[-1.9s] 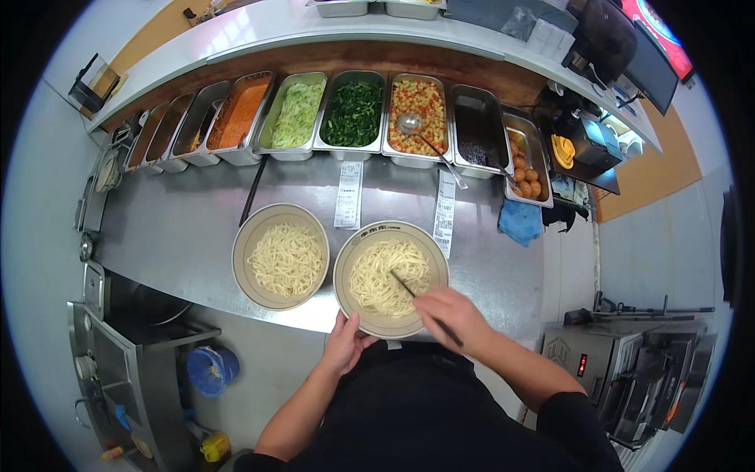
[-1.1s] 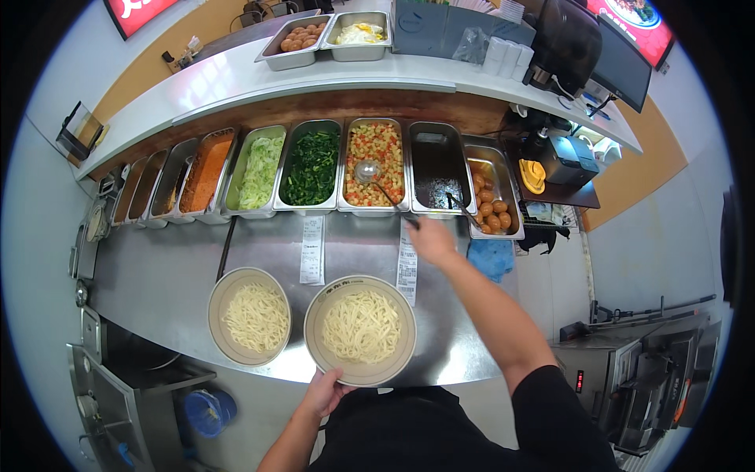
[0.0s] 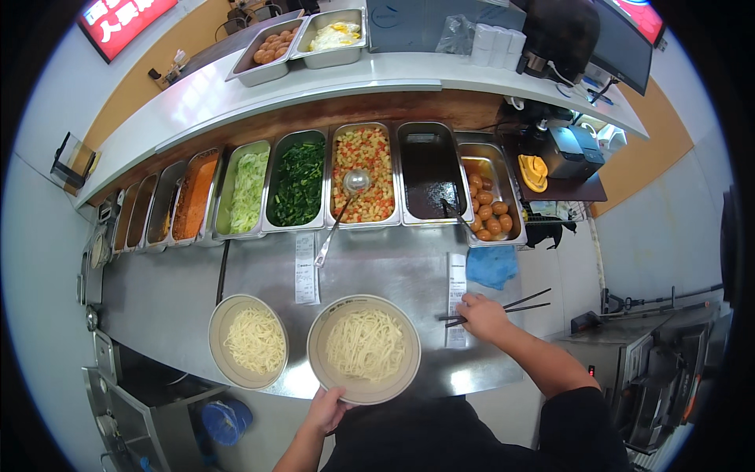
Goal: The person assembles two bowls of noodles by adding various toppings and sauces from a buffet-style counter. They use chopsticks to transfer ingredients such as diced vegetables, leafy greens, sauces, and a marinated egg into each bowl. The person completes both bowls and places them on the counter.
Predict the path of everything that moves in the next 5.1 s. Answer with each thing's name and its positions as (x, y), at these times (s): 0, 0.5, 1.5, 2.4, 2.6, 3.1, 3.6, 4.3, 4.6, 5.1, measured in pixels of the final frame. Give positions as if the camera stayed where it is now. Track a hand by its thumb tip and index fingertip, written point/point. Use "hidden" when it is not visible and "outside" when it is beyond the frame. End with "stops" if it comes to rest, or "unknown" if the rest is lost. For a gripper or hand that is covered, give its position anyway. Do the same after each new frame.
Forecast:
beige bowl of noodles: (363, 349) (407, 278) (411, 271) (409, 272) (412, 271) (393, 300) (188, 328) (172, 328) stops
beige bowl of noodles: (248, 341) (248, 341) (248, 341) (248, 341) (248, 341) (248, 341) (248, 341) (248, 341) (255, 341) (390, 319)
pair of long black chopsticks: (498, 310) (502, 296) (513, 257) (526, 277) (519, 305) (519, 269) (481, 254) (478, 258) (483, 257) (495, 269)
steel sauce ladle: (458, 217) (455, 200) (466, 210) (461, 224) (450, 262) (462, 213) (442, 213) (438, 215) (440, 215) (453, 214)
left hand: (342, 390)/(346, 374) (382, 312)/(385, 300) (386, 303)/(391, 293) (389, 307)/(390, 294) (393, 309)/(391, 295) (377, 349)/(376, 325) (196, 384)/(203, 359) (179, 358)/(198, 351) (248, 375)/(255, 361) (362, 356)/(362, 330)
right hand: (464, 320)/(463, 307) (458, 214)/(463, 218) (489, 226)/(494, 231) (501, 249)/(500, 257) (495, 297)/(492, 302) (498, 237)/(497, 246) (458, 220)/(462, 225) (457, 225)/(460, 231) (463, 226)/(466, 230) (478, 229)/(487, 236)

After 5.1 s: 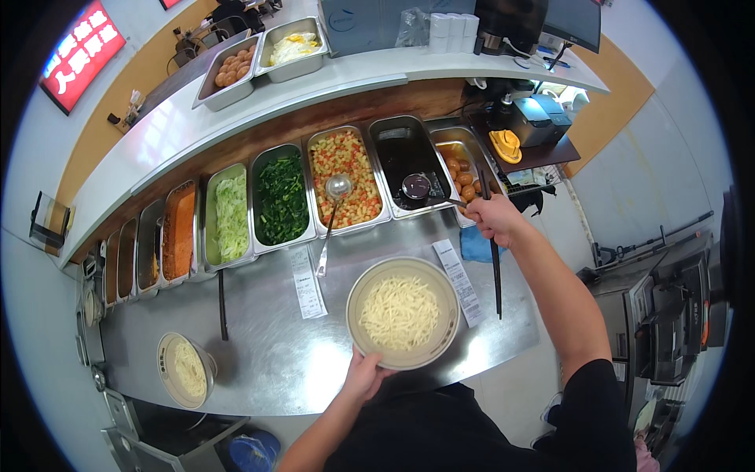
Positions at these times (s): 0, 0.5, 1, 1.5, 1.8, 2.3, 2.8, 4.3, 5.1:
beige bowl of noodles: (402, 313) (420, 258) (419, 259) (388, 303) (355, 341) (329, 350) (344, 305) (341, 293) (344, 299)
pair of long black chopsticks: (492, 243) (524, 261) (526, 259) (481, 240) (488, 258) (363, 267) (429, 257) (424, 331) (435, 279)
steel ladle with slotted handle end: (330, 222) (330, 222) (330, 222) (330, 222) (330, 222) (336, 219) (364, 204) (346, 257) (365, 219)
steel sauce ladle: (442, 198) (454, 225) (460, 217) (436, 201) (450, 197) stops
left hand: (382, 355)/(375, 330) (401, 301)/(393, 281) (400, 301)/(396, 283) (370, 348)/(370, 328) (342, 385)/(346, 368) (325, 393)/(327, 375) (342, 349)/(340, 328) (336, 331)/(333, 310) (338, 339)/(335, 320)
right hand: (468, 209)/(478, 213) (497, 244)/(501, 253) (503, 238)/(504, 243) (459, 205)/(459, 212) (500, 215)/(491, 234) (329, 240)/(339, 248) (402, 224)/(406, 226) (396, 294)/(387, 299) (402, 239)/(396, 246)

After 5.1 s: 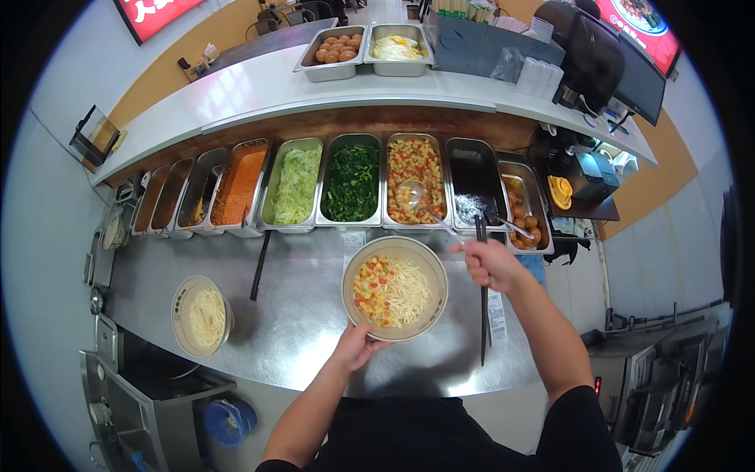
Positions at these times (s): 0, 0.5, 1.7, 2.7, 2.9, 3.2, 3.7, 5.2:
beige bowl of noodles: (394, 288) (395, 287) (394, 285) (394, 285) (398, 289) (396, 292) (325, 315) (301, 276)
pair of long black chopsticks: (483, 289) (477, 311) outside (496, 292) (506, 323) (441, 293) (369, 321) (402, 213)
steel ladle with slotted handle end: (435, 219) (423, 243) (433, 213) stops
left hand: (373, 326)/(373, 308) (370, 322)/(374, 308) outside (368, 348)/(359, 328) (373, 325)/(373, 313) (377, 333)/(380, 311) (313, 356)/(322, 337) (286, 309)/(298, 302)
right hand: (464, 246)/(455, 252) (452, 286)/(453, 294) outside (504, 271)/(510, 275) (514, 302)/(512, 316) (455, 293)/(449, 293) (385, 315)/(383, 317) (421, 202)/(411, 209)

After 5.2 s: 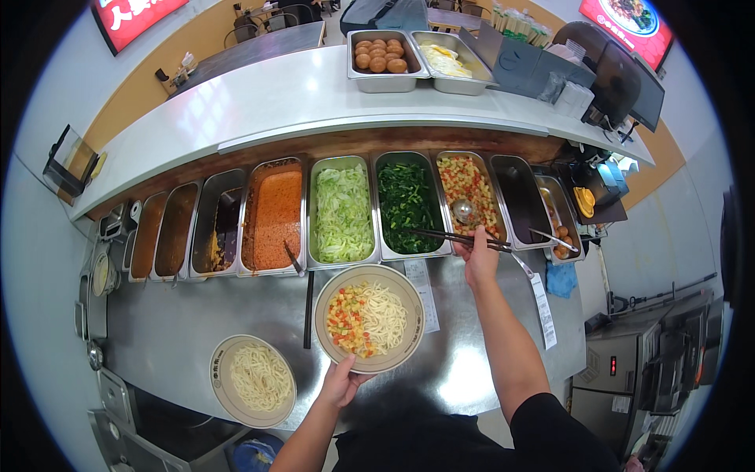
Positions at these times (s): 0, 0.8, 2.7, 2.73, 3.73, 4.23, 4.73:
beige bowl of noodles: (254, 380) (254, 380) (254, 380) (254, 380) (254, 380) (254, 380) (238, 360)
beige bowl of noodles: (369, 319) (370, 317) (358, 320) (357, 319) (353, 319) stops
pair of long black chopsticks: (462, 238) (456, 280) (390, 230) (392, 229) (434, 279) (434, 323) (445, 280)
clump of dark leafy greens: hidden (369, 299) (358, 295) (357, 295) stops
clump of pale shredded cabbage: hidden hidden hidden hidden (354, 291) (365, 345) (365, 345)
left hand: (352, 355)/(358, 343) (352, 354)/(359, 342) (351, 364)/(348, 349) (350, 363)/(348, 348) (334, 354)/(345, 342) (264, 423)/(278, 409) (246, 396)/(251, 380)
right hand: (482, 227)/(471, 233) (484, 262)/(470, 270) (398, 216)/(393, 228) (401, 215)/(395, 227) (486, 245)/(468, 263) (441, 309)/(438, 318) (485, 257)/(468, 266)

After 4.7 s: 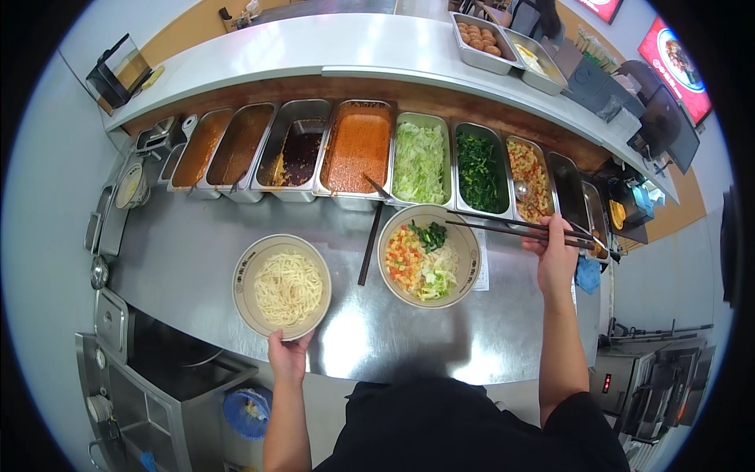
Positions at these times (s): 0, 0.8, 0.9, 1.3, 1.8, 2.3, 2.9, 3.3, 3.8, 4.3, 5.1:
beige bowl of noodles: (282, 287) (217, 266) stops
beige bowl of noodles: (429, 256) (423, 269) (414, 291) (328, 310) (300, 277) (281, 241) stops
pair of long black chopsticks: (521, 230) (486, 303) (477, 313) (414, 209) (421, 212) (415, 232) (393, 226) (364, 169) (361, 201) (364, 212) (362, 208)
small sauce-stained steel ladle: (379, 189) (379, 189) (379, 189) (379, 189) (360, 169) (362, 176) (349, 152) (305, 154) (293, 179) stops
clump of dark leafy greens: (431, 236) (427, 249) (416, 267) (319, 289) (295, 255) (273, 224) stops
clump of pale shredded cabbage: (434, 282) (431, 295) (423, 316) (350, 327) (322, 296) (303, 254) stops
left hand: (279, 329)/(285, 314) (354, 311)/(357, 304) (354, 320)/(359, 311) (301, 344)/(311, 333) (287, 315)/(293, 300) (272, 282)/(282, 271) (276, 282)/(280, 270) stops
right hand: (557, 215)/(541, 222) (465, 283)/(461, 268) (454, 297)/(449, 283) (385, 211)/(406, 205) (391, 198)/(394, 191) (389, 219)/(396, 215) (380, 188)/(384, 194) (322, 168)/(325, 169) (329, 185)/(339, 188) (336, 191)/(343, 197) (336, 189)/(344, 191)

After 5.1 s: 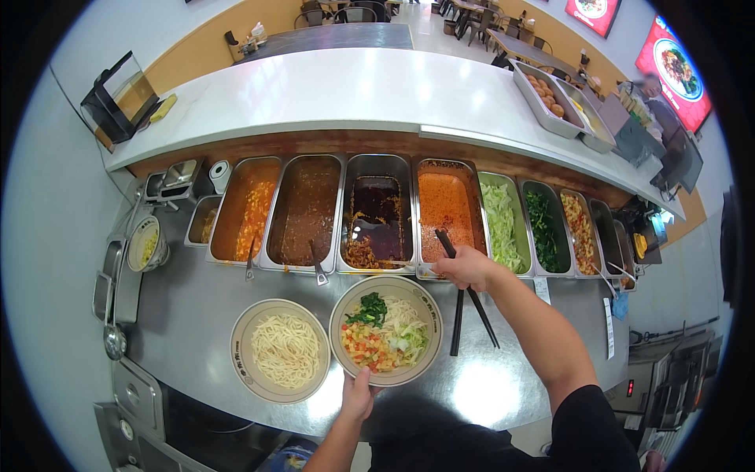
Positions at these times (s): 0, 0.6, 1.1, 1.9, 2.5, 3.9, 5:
beige bowl of noodles: (386, 330) (385, 329) (385, 328) (384, 329) (385, 328) (426, 328) (424, 328)
pair of long black chopsticks: (467, 288) (468, 296) (501, 352) (487, 322) (468, 306) (503, 253) (517, 317)
small sauce-stained steel ladle: (389, 261) (396, 254) (423, 343) (417, 273) (406, 257) (454, 249) (466, 269)
clump of dark leafy greens: (370, 310) (369, 309) (369, 307) (367, 306) (369, 306) (415, 304) (413, 303)
clump of pale shredded cabbage: (410, 339) (411, 337) (410, 339) (410, 338) (411, 339) (450, 337) (448, 339)
left hand: (367, 368)/(360, 353) (365, 367)/(360, 352) (362, 364)/(362, 352) (362, 365)/(365, 352) (364, 365)/(367, 355) (404, 362)/(405, 348) (401, 360)/(403, 350)
right hand: (435, 268)/(446, 270) (441, 270)/(449, 272) (470, 361)/(475, 356) (462, 300)/(467, 307) (446, 272)/(449, 280) (473, 261)/(474, 257) (499, 293)/(503, 300)

